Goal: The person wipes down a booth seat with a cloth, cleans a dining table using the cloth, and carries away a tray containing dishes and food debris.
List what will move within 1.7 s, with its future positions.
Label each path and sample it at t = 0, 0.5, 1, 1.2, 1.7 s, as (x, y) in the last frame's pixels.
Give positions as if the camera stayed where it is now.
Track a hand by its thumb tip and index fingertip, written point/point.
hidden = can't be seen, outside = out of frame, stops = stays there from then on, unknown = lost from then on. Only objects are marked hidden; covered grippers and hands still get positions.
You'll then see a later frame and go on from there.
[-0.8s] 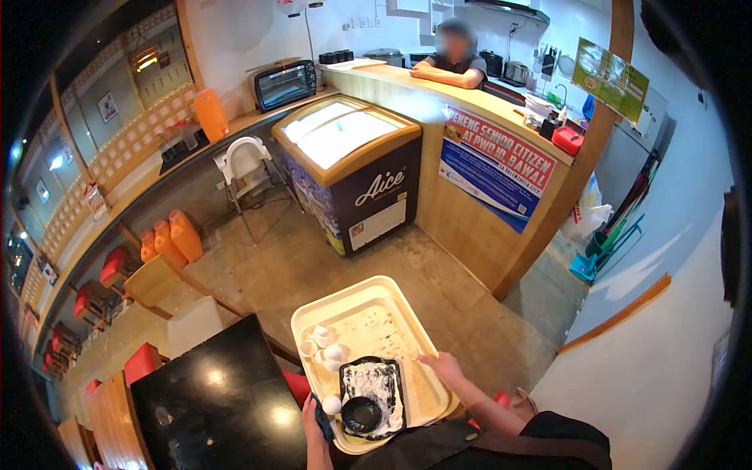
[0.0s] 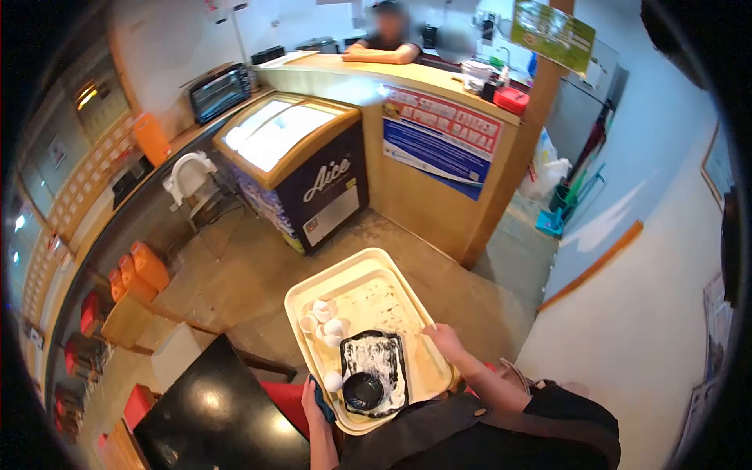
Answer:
cream tray with dishes and eggshells: (369, 337) (377, 346) (383, 351) (388, 353) (381, 370)
blue cleaning cloth: (322, 402) (306, 376) (310, 352) (324, 337) (347, 318)
left hand: (312, 383)/(315, 372) (307, 355)/(317, 346) (318, 334)/(330, 329) (333, 322)/(345, 319) (360, 316)/(375, 313)
right hand: (424, 330)/(425, 335) (448, 359)/(438, 368) (446, 386)/(432, 387) (429, 398)/(421, 388) (353, 432)/(370, 428)

